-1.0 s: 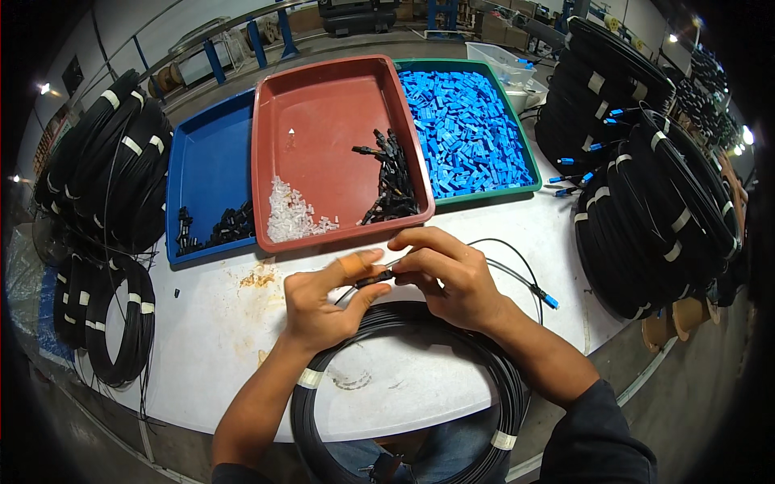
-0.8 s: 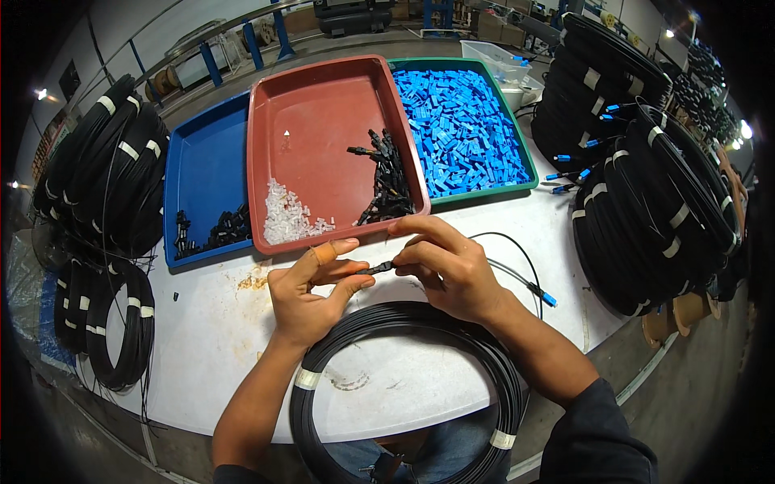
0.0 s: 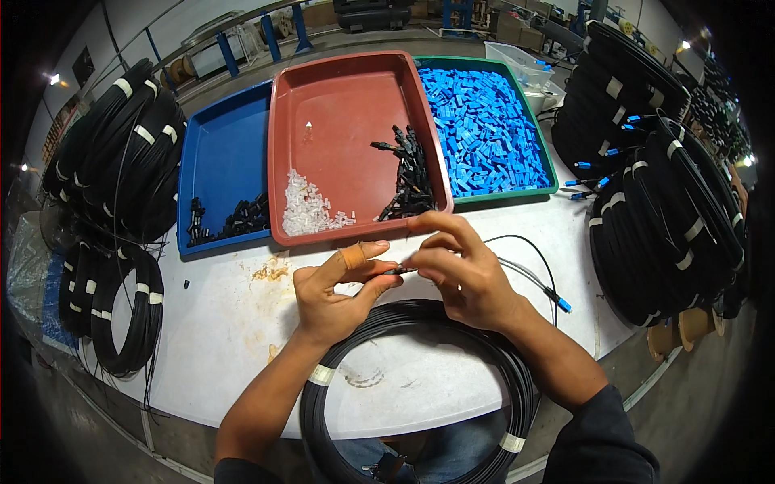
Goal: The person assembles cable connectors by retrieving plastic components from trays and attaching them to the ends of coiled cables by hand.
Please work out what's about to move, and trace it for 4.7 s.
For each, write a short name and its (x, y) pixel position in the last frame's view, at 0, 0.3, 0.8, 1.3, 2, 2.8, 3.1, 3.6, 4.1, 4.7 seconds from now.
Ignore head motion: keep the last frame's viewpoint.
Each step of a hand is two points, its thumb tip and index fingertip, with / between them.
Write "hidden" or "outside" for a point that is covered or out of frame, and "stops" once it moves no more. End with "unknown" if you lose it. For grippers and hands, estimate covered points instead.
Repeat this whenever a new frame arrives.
black connector body: (395, 271) (402, 273) (399, 278) (406, 281) (407, 283) (409, 274) (412, 262) (410, 248) (406, 254) (408, 256)
small clear plastic cap: hidden hidden hidden hidden hidden hidden hidden (378, 245) (390, 254) (394, 258)
left hand: (391, 279)/(385, 243) (376, 265)/(353, 207) (334, 225)/(343, 213) (311, 220)/(321, 217) (348, 226)/(350, 224) (325, 199)/(329, 191) (346, 208)/(336, 201) (371, 250)/(369, 243) (381, 260)/(380, 250) (384, 265)/(387, 254)
right hand: (430, 277)/(410, 266) (427, 281)/(413, 272) (420, 281)/(414, 271) (426, 286)/(419, 272) (431, 286)/(420, 273) (424, 278)/(424, 260) (424, 269)/(428, 255) (423, 258)/(425, 244) (423, 263)/(426, 249) (430, 260)/(429, 251)

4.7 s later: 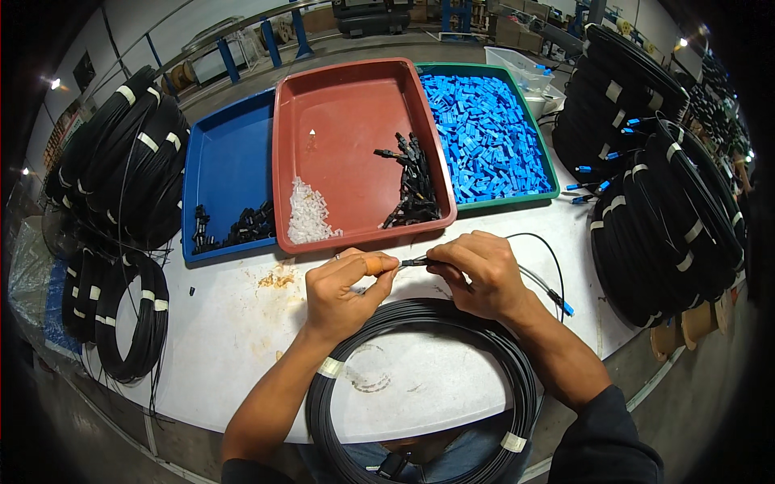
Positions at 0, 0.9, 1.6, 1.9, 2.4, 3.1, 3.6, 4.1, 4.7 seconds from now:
coiled black cable: (419, 312) (422, 311) (428, 312) (429, 312) (432, 317) (431, 335) (434, 336) (437, 335) (444, 335)
black connector body: (412, 263) (412, 273) (408, 288) (406, 288) (385, 275) (373, 284) (379, 286) stops
left hand: (388, 272)/(391, 261) (410, 302)/(402, 269) (404, 310)/(395, 289) (407, 308)/(395, 289) (372, 276)/(365, 244) (491, 189)/(506, 187) (510, 189)/(523, 185) (499, 156)/(512, 152) (496, 163)/(508, 156)
right hand: (433, 266)/(433, 258) (432, 269)/(430, 259) (427, 285)/(425, 278) (426, 285)/(424, 277) (398, 279)/(398, 273) (388, 288)/(389, 279) (393, 291)/(394, 282) (392, 291)/(395, 283) (395, 293)/(399, 287)

